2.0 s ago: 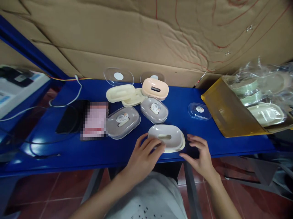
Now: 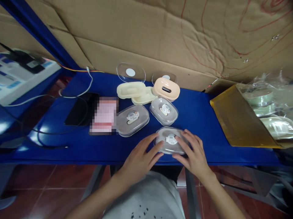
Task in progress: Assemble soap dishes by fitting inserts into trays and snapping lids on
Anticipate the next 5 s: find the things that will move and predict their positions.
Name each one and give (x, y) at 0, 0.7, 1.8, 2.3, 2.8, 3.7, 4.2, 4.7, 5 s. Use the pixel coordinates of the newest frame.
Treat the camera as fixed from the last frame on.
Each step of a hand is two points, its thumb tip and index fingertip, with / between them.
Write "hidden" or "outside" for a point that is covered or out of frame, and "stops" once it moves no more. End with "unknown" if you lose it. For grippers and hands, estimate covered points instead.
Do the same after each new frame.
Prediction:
gray slotted soap dish insert: (170, 142) (174, 141) (214, 121) stops
gray slotted soap dish insert: (164, 111) (164, 111) (164, 111) (184, 110) (198, 100) (199, 99) stops
gray slotted soap dish insert: (132, 120) (132, 120) (132, 120) (139, 124) (191, 115) (185, 110) stops
gray slotted soap dish insert: hidden hidden hidden hidden hidden (157, 101) (158, 109) (152, 119) (152, 122)
peach slotted soap dish insert: (166, 89) (166, 89) (166, 89) (166, 89) (166, 89) (162, 89) (180, 92) (174, 94) (174, 94)
clear lid with sticker: (170, 140) (175, 139) (215, 118) stops
clear lid with sticker: (165, 109) (165, 109) (165, 108) (186, 108) (199, 98) stops
clear lid with sticker: (133, 117) (133, 117) (133, 117) (139, 122) (192, 113) (186, 108) stops
left hand: (162, 153)/(163, 142) (157, 149)/(162, 140) (136, 96)/(136, 88) (140, 133)/(143, 115) (189, 119)/(192, 111) (152, 109)/(153, 99) (155, 117)/(159, 117) (142, 107)/(149, 107) (148, 139)/(149, 128)
right hand: (174, 153)/(176, 138) (178, 152)/(179, 139) (165, 131)/(161, 119) (188, 121)/(187, 118) (210, 101)/(207, 98) (165, 97)/(163, 93) (179, 95)/(176, 92) (152, 126)/(149, 125) (158, 110)/(149, 107)

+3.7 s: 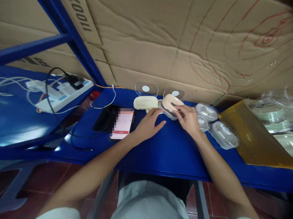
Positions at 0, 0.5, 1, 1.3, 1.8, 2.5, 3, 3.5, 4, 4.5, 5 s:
gray slotted soap dish insert: (168, 113) (169, 121) (164, 130) (164, 132) (157, 149) (175, 135) (173, 135) (170, 140) stops
peach slotted soap dish insert: (173, 103) (189, 106) (183, 107) (183, 107) (183, 107) (183, 107) (183, 107) (183, 107) (178, 106) (169, 110) (169, 110)
cream oval tray: (153, 110) (153, 110) (160, 111) (157, 111) (164, 126) (175, 145) hidden hidden hidden hidden hidden
clear lid with sticker: (174, 94) (174, 94) (174, 94) (174, 94) (174, 94) (174, 94) (174, 94) (174, 94) (174, 94) (170, 97) (170, 102)
left hand: (163, 121)/(165, 111) (166, 128)/(169, 128) (156, 119)/(162, 118) (159, 148)/(161, 137) (148, 161)/(150, 158) (165, 145)/(168, 141) (162, 143)/(166, 139) (160, 150)/(164, 143) (162, 122)/(165, 113) (159, 121)/(161, 112) (157, 119)/(159, 111)
right hand: (175, 110)/(173, 106) (188, 108)/(185, 106) (164, 136)/(161, 135) (169, 122)/(161, 118) (175, 138)/(166, 136) (185, 151)/(182, 141) (183, 150)/(177, 142) (186, 145)/(180, 135) (173, 114)/(172, 110) (176, 100)/(174, 97) (170, 107)/(168, 100)

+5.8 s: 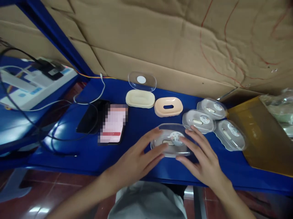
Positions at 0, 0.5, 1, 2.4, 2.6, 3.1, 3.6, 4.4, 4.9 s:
gray slotted soap dish insert: (170, 143) (171, 144) (172, 142) (205, 146) (212, 147) stops
peach slotted soap dish insert: (168, 106) (168, 106) (168, 106) (171, 109) (170, 108) (174, 110) (175, 112) (157, 120) (157, 149)
cream oval tray: (140, 99) (140, 99) (140, 99) (140, 99) (140, 99) (146, 102) (150, 129) (157, 172) (157, 172)
clear lid with sticker: (172, 139) (171, 142) (174, 141) (207, 145) (214, 146) stops
left hand: (160, 154)/(168, 144) (158, 158)/(165, 151) (165, 155)/(172, 145) (165, 119)/(170, 107) (161, 113)/(165, 108) (142, 111)/(146, 107) (146, 137)/(151, 133) (153, 130)/(154, 109) (151, 163)/(151, 146)
right hand: (179, 154)/(180, 137) (174, 158)/(175, 143) (174, 158)/(179, 144) (211, 162)/(217, 148) (209, 163)/(217, 148) (171, 123)/(167, 112) (172, 121)/(168, 117) (165, 134)/(162, 116) (171, 158)/(162, 150)

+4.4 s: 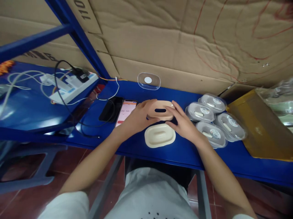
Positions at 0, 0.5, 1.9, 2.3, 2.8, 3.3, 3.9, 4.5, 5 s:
peach slotted soap dish insert: (161, 110) (160, 133) (164, 119) (165, 119) (163, 118) (162, 118) (163, 127) (164, 133) (166, 116)
clear lid with sticker: (149, 81) (149, 81) (147, 102) (164, 110) (163, 115) (162, 114) (162, 123) (163, 129) (166, 110)
left hand: (157, 120)/(158, 102) (155, 145)/(155, 130) (147, 90)/(149, 92) (155, 103)/(156, 106) (161, 126)/(163, 106) (160, 126)/(162, 107) (157, 137)/(160, 116) (158, 144)/(159, 126) (162, 119)/(163, 104)
right hand: (168, 122)/(165, 107) (173, 143)/(165, 135) (174, 136)/(178, 120) (158, 123)/(167, 101) (167, 129)/(163, 116) (168, 126)/(161, 115) (171, 139)/(168, 122) (175, 144)/(174, 125) (174, 121)/(174, 108)

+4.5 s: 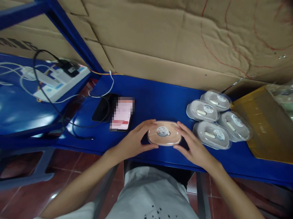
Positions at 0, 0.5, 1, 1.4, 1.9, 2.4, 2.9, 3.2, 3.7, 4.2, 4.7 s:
gray slotted soap dish insert: (212, 135) (212, 135) (212, 135) (212, 135) (212, 135) (212, 135) (212, 135) (210, 132) (185, 138) (177, 118) (175, 101)
peach slotted soap dish insert: (164, 134) (166, 116) (166, 108) (166, 107) (166, 105) (169, 106) (170, 101) (161, 98) (148, 84) stops
clear lid with sticker: (214, 134) (214, 134) (214, 134) (214, 134) (214, 134) (214, 134) (214, 134) (211, 130) (187, 113) (177, 89) (177, 89)
clear lid with sticker: (163, 131) (167, 110) (181, 97) (194, 85) stops
left hand: (158, 146)/(159, 126) (162, 119)/(163, 102) (166, 110)/(161, 90) (164, 116)/(165, 95) (165, 113)/(160, 92) (167, 117)/(167, 96) (166, 110)/(162, 92) (160, 107)/(158, 91) (180, 145)/(187, 126) (177, 128)/(177, 124) (170, 112)/(170, 113)
right hand: (175, 145)/(175, 126) (175, 121)/(175, 107) (179, 109)/(183, 98) (171, 117)/(169, 113) (167, 118)/(166, 107) (168, 116)/(167, 109) (176, 113)/(176, 101) (204, 137)/(208, 119) (180, 121)/(182, 103) (185, 135)/(180, 121) (197, 117)/(199, 102)

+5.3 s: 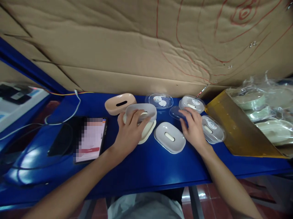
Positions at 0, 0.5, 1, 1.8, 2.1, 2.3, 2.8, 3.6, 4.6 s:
gray slotted soap dish insert: (212, 130) (212, 130) (212, 130) (212, 130) (212, 130) (212, 130) (196, 124) (167, 114) (167, 114)
gray slotted soap dish insert: (170, 137) (164, 131) (184, 132) (193, 169) (195, 169) (185, 165) (166, 124) (153, 113) (153, 114)
cream oval tray: hidden (163, 145) (163, 136) (160, 136) stops
clear lid with sticker: (212, 127) (212, 127) (206, 126) (192, 116) (194, 117) (196, 119) (202, 122) stops
clear lid with sticker: (180, 114) (175, 110) stops
left hand: (138, 124)/(150, 119) (155, 139)/(156, 135) (157, 148)/(164, 137) (164, 157)/(171, 142) (172, 184)/(186, 173) (172, 170)/(178, 167) (150, 133)/(156, 131) (161, 139)/(166, 128) (161, 139)/(164, 128)
right hand: (180, 121)/(177, 113) (165, 144)/(159, 136) (196, 127)/(197, 113) (195, 115)/(197, 105) (196, 123)/(197, 118) (198, 126)/(197, 123) (188, 134)/(186, 128) (185, 106)/(184, 96) (191, 118)/(189, 113)

